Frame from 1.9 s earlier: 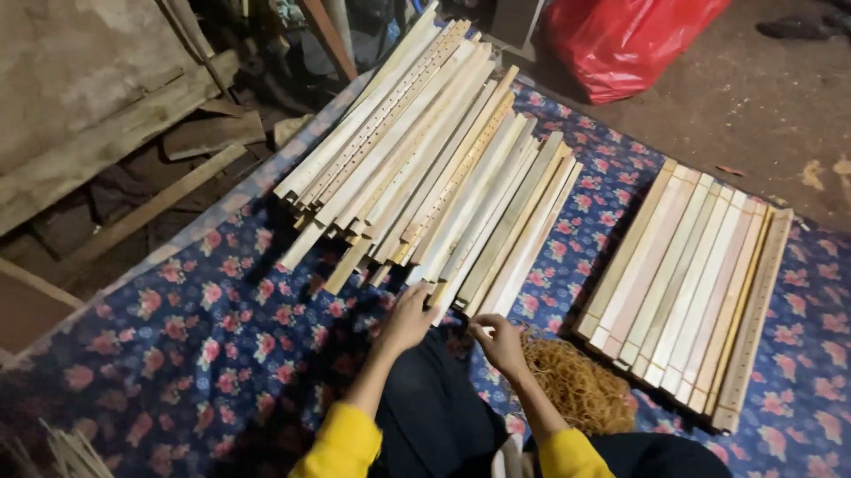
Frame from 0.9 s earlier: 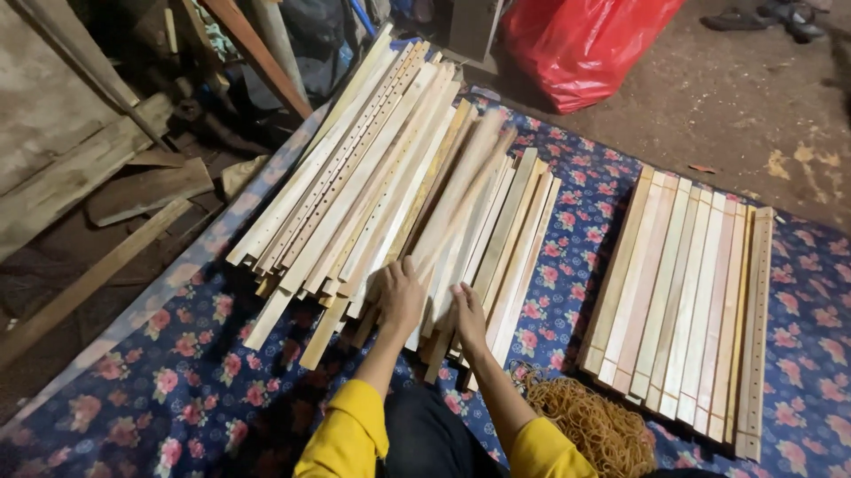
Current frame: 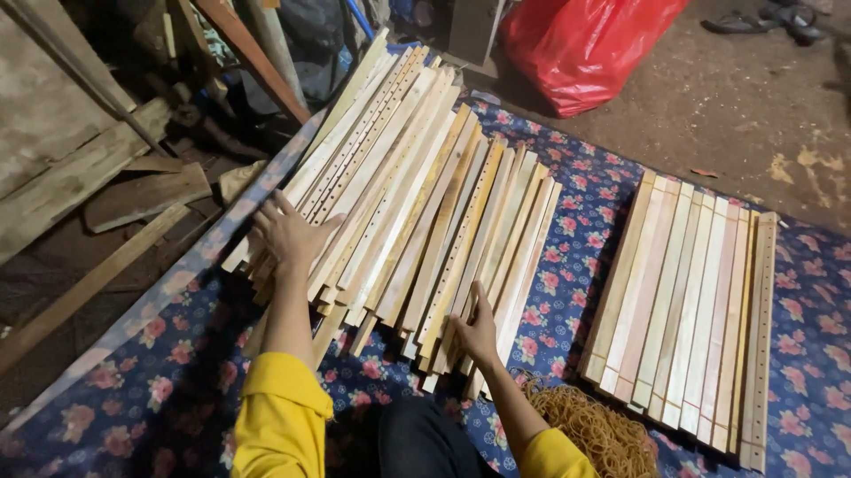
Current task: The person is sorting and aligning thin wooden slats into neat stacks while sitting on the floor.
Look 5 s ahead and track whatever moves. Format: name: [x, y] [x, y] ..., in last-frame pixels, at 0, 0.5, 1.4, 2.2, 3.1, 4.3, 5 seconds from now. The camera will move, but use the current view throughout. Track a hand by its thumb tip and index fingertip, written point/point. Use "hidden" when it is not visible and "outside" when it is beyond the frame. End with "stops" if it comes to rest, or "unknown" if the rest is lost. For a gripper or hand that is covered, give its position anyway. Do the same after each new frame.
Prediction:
pile of loose wooden slats: [406, 212] [413, 210] [421, 214] [414, 223] [430, 207] [431, 228] [422, 246]
left hand: [345, 219]/[276, 196] [348, 217]/[299, 204] [417, 267]/[389, 220] [470, 300]/[455, 262] [316, 198]/[284, 206] [360, 234]/[331, 230] [428, 323]/[418, 289]
right hand: [450, 314]/[480, 278] [449, 316]/[482, 276] [467, 288]/[486, 281] [473, 287]/[484, 277] [450, 288]/[497, 268] [441, 303]/[489, 278] [452, 305]/[484, 293]

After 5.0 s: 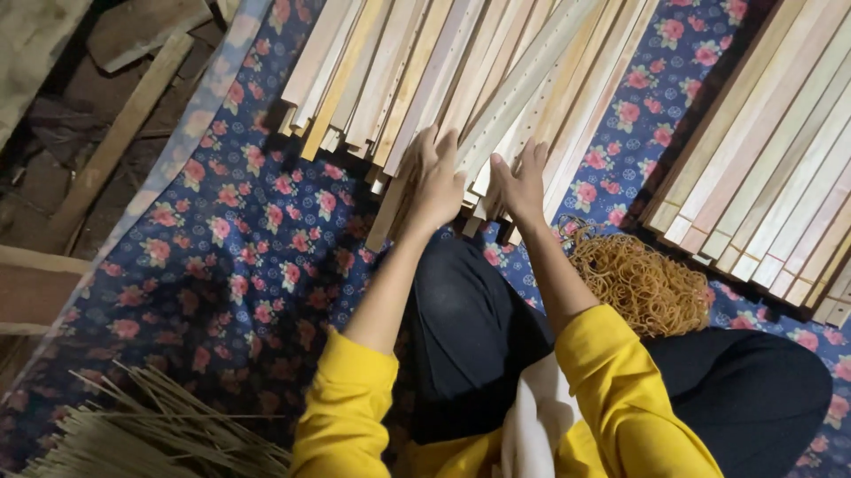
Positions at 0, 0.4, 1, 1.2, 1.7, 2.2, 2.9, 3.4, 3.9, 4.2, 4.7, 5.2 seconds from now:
pair of pale wooden slats: hidden hidden hidden hidden [508, 102] [469, 136] [483, 151] [540, 275] [533, 336] [535, 338] [538, 348] [535, 350]
grey-green wooden slat: [525, 73] [544, 71] [520, 112] stops
pile of loose wooden slats: [459, 80] [462, 82] [498, 137] stops
left hand: [464, 172]/[453, 134] [473, 193]/[466, 181] [309, 115]/[298, 100] [292, 119]/[290, 100] [316, 89]/[316, 96] [391, 243]/[387, 240] [426, 277]/[426, 259] [355, 371]/[371, 351] [569, 358]/[563, 301] [573, 358]/[556, 327] [587, 367]/[581, 332] [584, 358]/[584, 332]
right hand: [492, 150]/[532, 135] [484, 157]/[508, 139] [484, 152]/[507, 141] [491, 153]/[501, 142] [489, 152]/[506, 133] [451, 187]/[466, 150] [452, 229]/[487, 205] [595, 236]/[590, 221] [605, 322]/[616, 303] [666, 343]/[676, 306] [734, 348]/[759, 322] [739, 352]/[754, 323]

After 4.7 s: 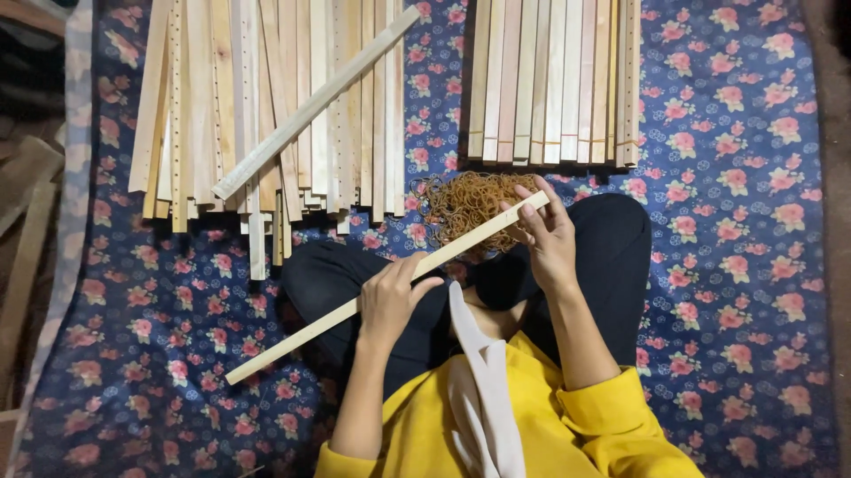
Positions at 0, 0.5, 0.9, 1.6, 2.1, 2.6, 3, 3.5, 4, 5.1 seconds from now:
pair of pale wooden slats: [391, 287] [390, 289] [388, 290] [339, 314] [337, 309] [331, 310] [331, 308] [337, 303] [341, 303] [333, 313]
left hand: [441, 282]/[423, 256] [436, 276]/[425, 255] [493, 249]/[481, 226] [435, 252]/[420, 245] [437, 255]/[424, 246] [436, 257]/[424, 250] [437, 261]/[424, 253] [435, 251]/[422, 243] [432, 249]/[419, 242] [443, 274]/[431, 264]
right hand: [526, 207]/[542, 178] [529, 208]/[540, 181] [529, 213]/[542, 189] [460, 271]/[459, 264] [463, 254]/[467, 250] [503, 223]/[495, 205] [470, 234]/[474, 185] [511, 302]/[497, 303] [528, 270]/[510, 269] [467, 269]/[460, 246]

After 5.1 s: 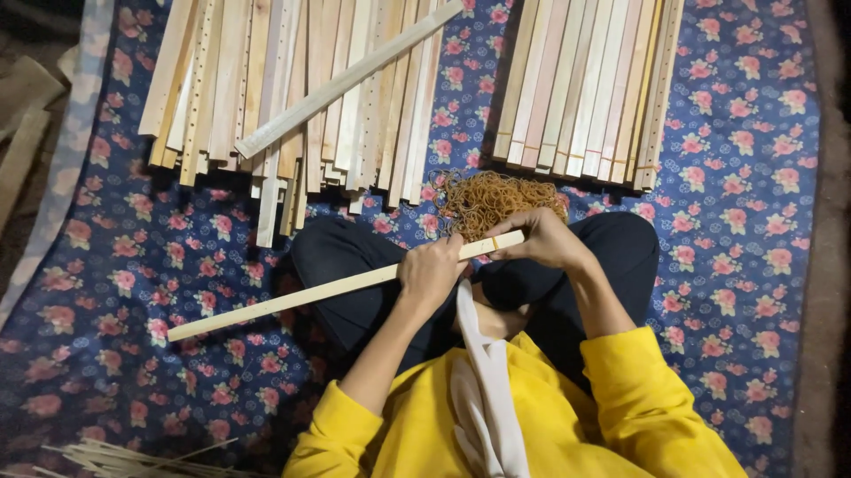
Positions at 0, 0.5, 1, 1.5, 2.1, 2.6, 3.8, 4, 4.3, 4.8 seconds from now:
pair of pale wooden slats: [348, 284] [331, 273] [452, 95] [494, 99] [596, 81] [403, 241] [357, 262] [347, 271] [357, 272] [344, 272]
left hand: [463, 263]/[453, 252] [459, 266]/[459, 260] [476, 204]/[467, 145] [520, 193]/[506, 187] [501, 205]/[485, 197] [367, 277]/[364, 238] [470, 198]/[454, 182] [462, 214]/[445, 197] [465, 216]/[451, 199] [475, 218]/[451, 209]
right hand: [493, 261]/[489, 238] [502, 278]/[494, 259] [491, 258]/[494, 237] [482, 260]/[487, 232] [552, 186]/[551, 144] [535, 187]/[547, 172] [499, 198]/[496, 197] [446, 243]/[445, 238] [445, 234]/[445, 231] [522, 199]/[522, 188]

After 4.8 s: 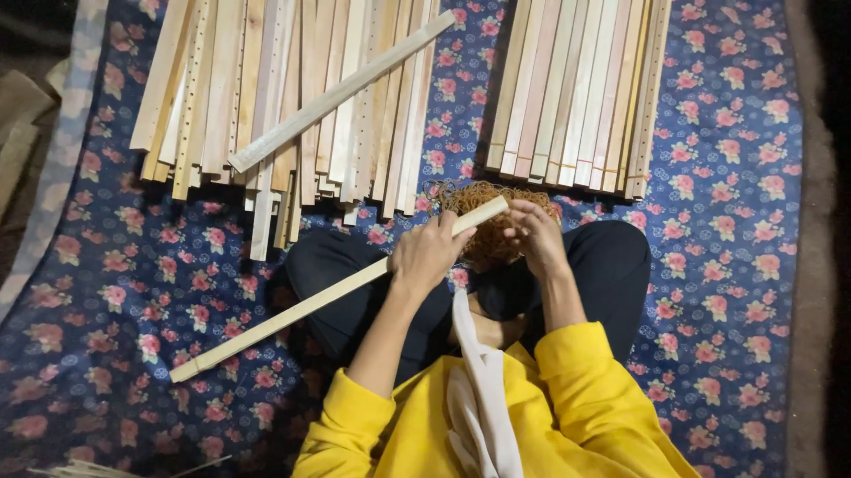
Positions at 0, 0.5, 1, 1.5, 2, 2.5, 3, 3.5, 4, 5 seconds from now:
pair of pale wooden slats: [343, 288] [346, 287] [340, 290] [326, 295] [330, 292] [366, 184] [634, 41] [635, 27] [648, 38] [633, 43]
left hand: [473, 233]/[448, 224] [473, 237]/[448, 232] [467, 237]/[443, 231] [478, 262]/[457, 252] [482, 270]/[460, 260] [518, 282]/[512, 251] [617, 143]/[623, 104] [614, 143]/[618, 121] [496, 325]/[497, 324] [405, 220]/[397, 205]
right hand: [518, 213]/[517, 202] [492, 225]/[486, 210] [520, 255]/[520, 224] [489, 240]/[487, 223] [498, 270]/[495, 253] [523, 284]/[519, 268] [607, 157]/[625, 143] [608, 150]/[638, 122] [596, 150]/[604, 138] [412, 215]/[421, 215]

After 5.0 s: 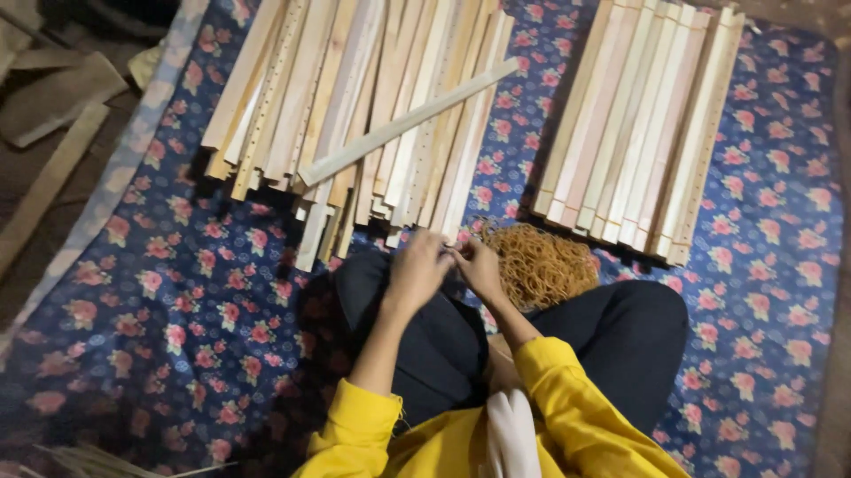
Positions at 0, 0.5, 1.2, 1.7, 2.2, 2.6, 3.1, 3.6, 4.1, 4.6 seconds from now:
grey-green wooden slat: [410, 121] [423, 117] [444, 98] [378, 65] [366, 67] [378, 65] [436, 90] [463, 129] [464, 142] [459, 151]
tan wooden slat: hidden hidden hidden [445, 103] [435, 96] [435, 94] [468, 103] [497, 131] [469, 139] [465, 154]
left hand: [451, 261]/[444, 245] [360, 181]/[347, 166] [406, 201]/[406, 207] [377, 192]/[387, 194] [372, 189]/[386, 199] [375, 192]/[386, 198] [413, 203]/[419, 204] [453, 233]/[451, 224] [469, 222]/[464, 223] [443, 247]/[441, 242]
right hand: [450, 254]/[458, 255] [421, 234]/[447, 210] [416, 247]/[435, 226] [395, 209]/[413, 206] [424, 213]/[438, 203] [430, 193]/[432, 198] [468, 218]/[472, 212] [477, 235]/[476, 231] [456, 241]/[460, 239] [475, 173]/[459, 190]

